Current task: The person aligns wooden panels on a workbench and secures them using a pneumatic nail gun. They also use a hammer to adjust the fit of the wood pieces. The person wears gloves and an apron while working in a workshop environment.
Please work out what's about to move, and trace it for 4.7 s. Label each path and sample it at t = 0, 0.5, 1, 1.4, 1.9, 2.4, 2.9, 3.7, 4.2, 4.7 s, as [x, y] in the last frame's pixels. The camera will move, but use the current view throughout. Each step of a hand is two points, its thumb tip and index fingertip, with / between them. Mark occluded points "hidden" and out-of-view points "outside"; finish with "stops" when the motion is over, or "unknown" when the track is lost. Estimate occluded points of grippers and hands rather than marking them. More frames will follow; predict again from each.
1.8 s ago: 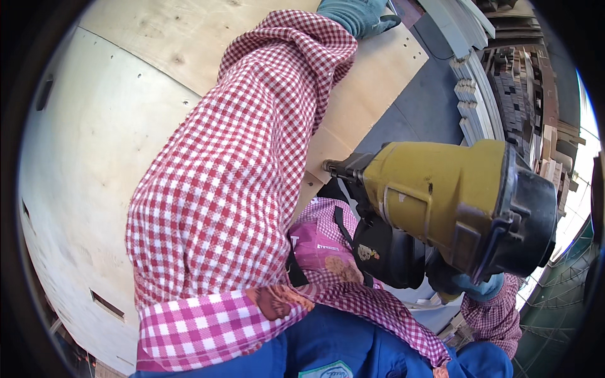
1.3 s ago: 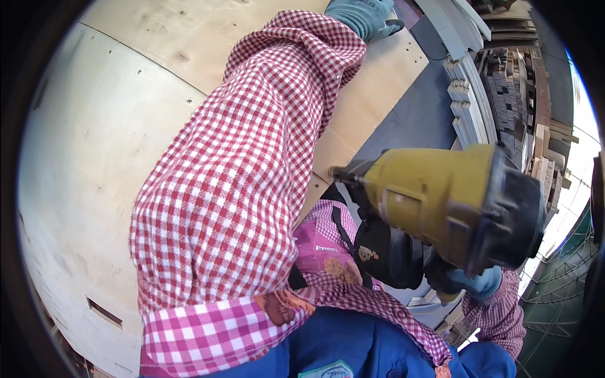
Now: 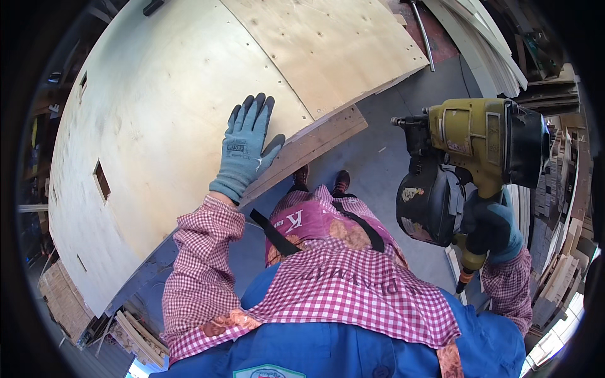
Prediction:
olive-yellow pneumatic coil nail gun: [465, 161] [460, 154] [467, 153] [436, 147] [469, 167] [468, 161] [447, 92] [449, 82] [407, 18] outside
left hand: [280, 134]/[270, 98] [317, 126]/[282, 89] [246, 147]/[211, 135] unknown
right hand: [480, 212]/[472, 206] [469, 210]/[467, 210] [481, 208]/[470, 199] [459, 197]/[450, 185] [484, 228]/[467, 194] [481, 222]/[473, 205] [479, 162]/[460, 147] [495, 149]/[464, 124] [452, 71]/[447, 78] [427, 12]/[426, 22]

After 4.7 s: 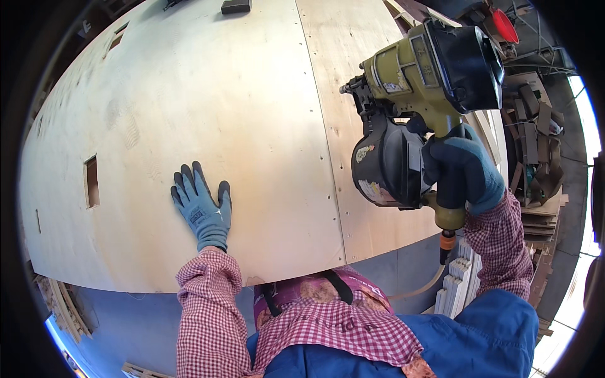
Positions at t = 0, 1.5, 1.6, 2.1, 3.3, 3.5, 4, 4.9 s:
olive-yellow pneumatic coil nail gun: [418, 104] [404, 222] [413, 223] [462, 267] [464, 154] [464, 150] [465, 154] [466, 159]
left hand: [220, 184]/[193, 162] [219, 173]/[191, 155] [219, 173]/[190, 155] [203, 174]/[180, 160] [317, 237]/[287, 229] [315, 232]/[288, 224] [309, 234]/[285, 223] [337, 242]/[306, 231]
right hand: [438, 147]/[434, 154] [410, 271]/[406, 277] [415, 273]/[409, 278] [455, 306]/[455, 303] [471, 167]/[480, 164] [472, 166]/[482, 162] [470, 166]/[479, 165] [469, 168]/[474, 170]

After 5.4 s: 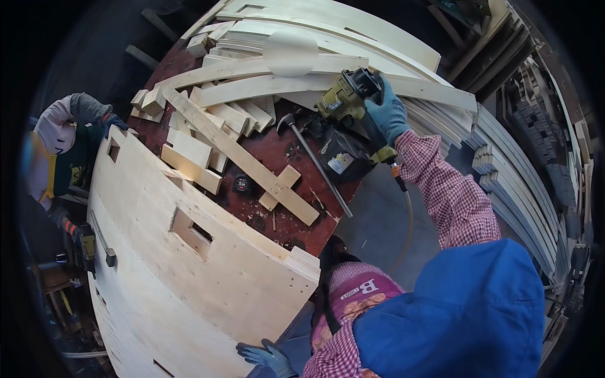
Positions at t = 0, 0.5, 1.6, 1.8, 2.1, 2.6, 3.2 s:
olive-yellow pneumatic coil nail gun: [348, 113] [353, 110] [336, 113] [348, 127] [282, 282] [196, 363] [168, 269]
left hand: [261, 340]/[238, 345] [262, 339]/[238, 344] [274, 319]/[245, 326] [273, 318]/[242, 323] [276, 344]/[257, 334] outside outside
right hand: [365, 101]/[378, 75] [385, 99]/[393, 89] [346, 118]/[347, 121] [363, 135]/[367, 139] [340, 292]/[336, 289] [205, 369]/[208, 365] [162, 273]/[157, 256]

